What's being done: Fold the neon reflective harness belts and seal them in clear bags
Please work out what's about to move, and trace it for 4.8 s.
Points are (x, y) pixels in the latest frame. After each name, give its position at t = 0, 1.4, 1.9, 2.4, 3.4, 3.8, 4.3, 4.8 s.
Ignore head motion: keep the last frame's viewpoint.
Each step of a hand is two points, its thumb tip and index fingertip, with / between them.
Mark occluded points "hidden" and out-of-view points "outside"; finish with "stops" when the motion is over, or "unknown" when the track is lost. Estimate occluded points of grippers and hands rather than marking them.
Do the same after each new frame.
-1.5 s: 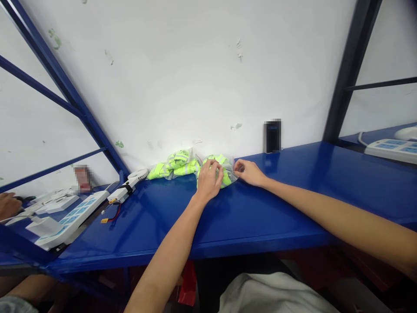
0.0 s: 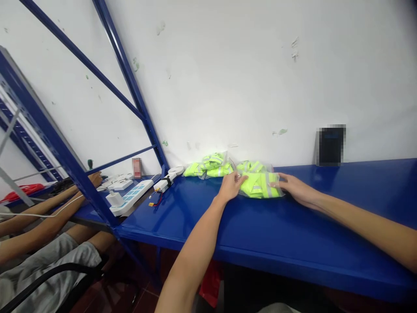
neon reflective harness belt: (261, 185) (293, 163) stops
clear zip bag: (262, 185) (186, 191) stops
neon reflective harness belt: (213, 161) (213, 161) (215, 158) (230, 176) (251, 185) (249, 185) (251, 185) (254, 186)
clear zip bag: (214, 160) (214, 160) (216, 158) (231, 175) (254, 185) (251, 185) (252, 185) (256, 186)
left hand: (245, 175)/(236, 181) (211, 190)/(208, 185) (216, 167)/(216, 165) (218, 168)/(224, 166) (263, 180)/(265, 180) (267, 183)/(263, 184) (265, 180)/(260, 183) (266, 181)/(265, 185)
right hand: (266, 182)/(263, 175) (277, 159)/(274, 152) (223, 154)/(225, 159) unknown

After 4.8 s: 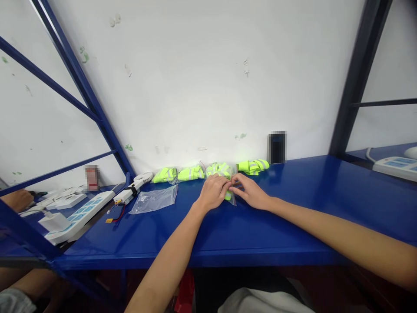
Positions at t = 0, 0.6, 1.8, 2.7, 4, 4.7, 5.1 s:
neon reflective harness belt: (220, 190) (220, 188) (225, 180) (222, 179) (231, 178) (246, 190) (256, 186)
clear zip bag: (222, 190) (222, 188) (227, 180) (224, 180) (212, 174) (151, 187) (155, 195)
left hand: (230, 184)/(230, 187) (230, 185)/(229, 187) (210, 175)/(211, 175) (208, 183)/(210, 181) (198, 169)/(197, 172) (136, 191)/(126, 180) (138, 187)/(132, 178)
right hand: (231, 188)/(232, 187) (234, 184)/(234, 189) (243, 179)/(241, 181) (232, 193)/(227, 187) (239, 179)/(236, 180) (255, 186)/(251, 183) (261, 182)/(257, 166)

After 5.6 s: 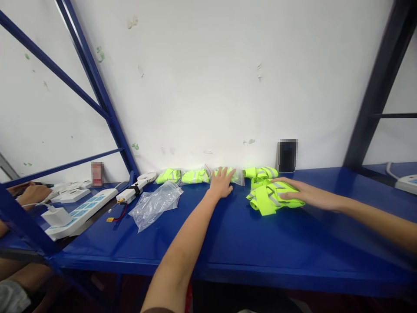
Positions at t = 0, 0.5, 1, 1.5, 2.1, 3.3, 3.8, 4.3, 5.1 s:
neon reflective harness belt: (274, 196) (265, 181) (273, 187) stops
neon reflective harness belt: (225, 176) (224, 188) (222, 188) (215, 184) (212, 185) (218, 192) (218, 191) (262, 180) (262, 202)
clear zip bag: (228, 176) (228, 193) (225, 191) (219, 187) (215, 190) (221, 192) (223, 192) (155, 175) (154, 201)
left hand: (231, 186)/(235, 170) (214, 197)/(221, 193) (236, 208)/(234, 201) (229, 193)/(228, 197) (225, 192)/(222, 196) (204, 180)/(205, 186) (205, 179)/(202, 188) (136, 171)/(135, 180) (127, 200)/(132, 198)
right hand: (279, 193)/(271, 179) (268, 181)/(269, 172) (258, 186)/(252, 182) (227, 190)/(229, 199) (224, 188)/(224, 197) (230, 192)/(225, 188) (224, 198)/(223, 193) (265, 188)/(263, 174) (269, 207)/(260, 187)

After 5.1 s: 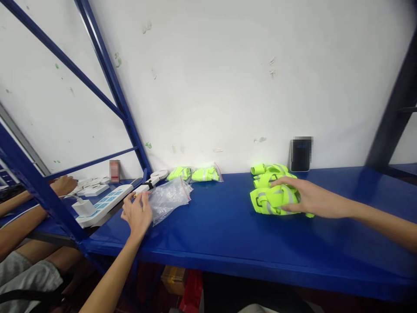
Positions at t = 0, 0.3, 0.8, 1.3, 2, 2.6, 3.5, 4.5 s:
neon reflective harness belt: (274, 200) (277, 161) (237, 166) (238, 171) stops
neon reflective harness belt: (205, 175) (205, 175) (205, 175) (205, 175) (204, 175) (215, 184) (219, 183) (221, 191)
clear zip bag: (207, 174) (207, 174) (207, 174) (207, 174) (206, 174) (218, 186) (222, 187) (223, 191)
left hand: (144, 194)/(147, 193) (173, 213)/(172, 194) (167, 199)/(169, 188) (157, 194)/(167, 182) (173, 192)/(173, 197) (219, 181)/(218, 186) (225, 185)/(224, 192) (211, 181)/(212, 183)
right hand: (281, 205)/(271, 186) (282, 167)/(281, 152) (236, 171)/(236, 157) (234, 170)/(228, 163) (215, 174)/(216, 172) (225, 185)/(225, 189) (228, 189)/(231, 194) (233, 195)/(231, 181)

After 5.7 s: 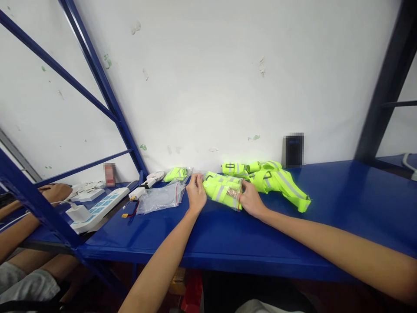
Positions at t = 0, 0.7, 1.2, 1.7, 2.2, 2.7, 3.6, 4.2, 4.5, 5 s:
neon reflective harness belt: (222, 190) (230, 185) (231, 181) (228, 182) (234, 179) stops
clear zip bag: (223, 190) (153, 187) (163, 194) (164, 200) stops
neon reflective harness belt: (176, 175) (176, 175) (176, 175) (176, 175) (176, 175) (179, 161) (217, 190) (214, 190) (213, 190) (218, 195)
clear zip bag: (178, 175) (178, 175) (178, 175) (178, 175) (179, 175) (179, 158) (219, 194) (216, 191) (216, 192) (221, 197)
left hand: (199, 175)/(203, 177) (130, 177)/(122, 176) (158, 185)/(153, 183) (175, 200)/(170, 195) (190, 176)/(183, 172) (173, 154)/(173, 155) (229, 203)/(225, 209) (222, 203)/(221, 207) (223, 205)/(221, 211) (202, 190)/(203, 185)
right hand: (226, 192)/(226, 183) (236, 181)/(232, 160) (238, 177)/(234, 177) (233, 179)/(224, 175) (222, 226)/(218, 226) (225, 195)/(216, 191) (226, 198)/(232, 207) (225, 199)/(227, 206) (227, 202)/(232, 206) (234, 194)/(242, 196)

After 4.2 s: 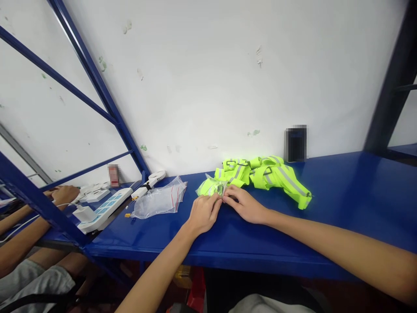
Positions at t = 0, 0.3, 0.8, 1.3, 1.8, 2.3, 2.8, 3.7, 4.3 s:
neon reflective harness belt: (210, 189) (208, 189) (214, 194) (219, 196) (221, 201) (228, 211) (234, 211) (226, 211) (231, 220)
clear zip bag: (212, 190) (212, 191) (217, 195) (223, 197) (225, 202) (209, 215) (162, 194) (159, 197) (156, 201)
left hand: (221, 201)/(220, 205) (221, 203)/(220, 209) (200, 188)/(201, 184) (208, 190)/(202, 179) (207, 193)/(208, 191) (194, 199)/(193, 205) (150, 185)/(146, 185) unknown
right hand: (223, 197)/(225, 204) (225, 200)/(230, 205) (231, 192)/(240, 193) (231, 201)/(230, 194) (231, 214)/(229, 188) (249, 211)/(247, 211) (256, 216)/(247, 197) (245, 223)/(229, 203) (241, 194)/(233, 187)

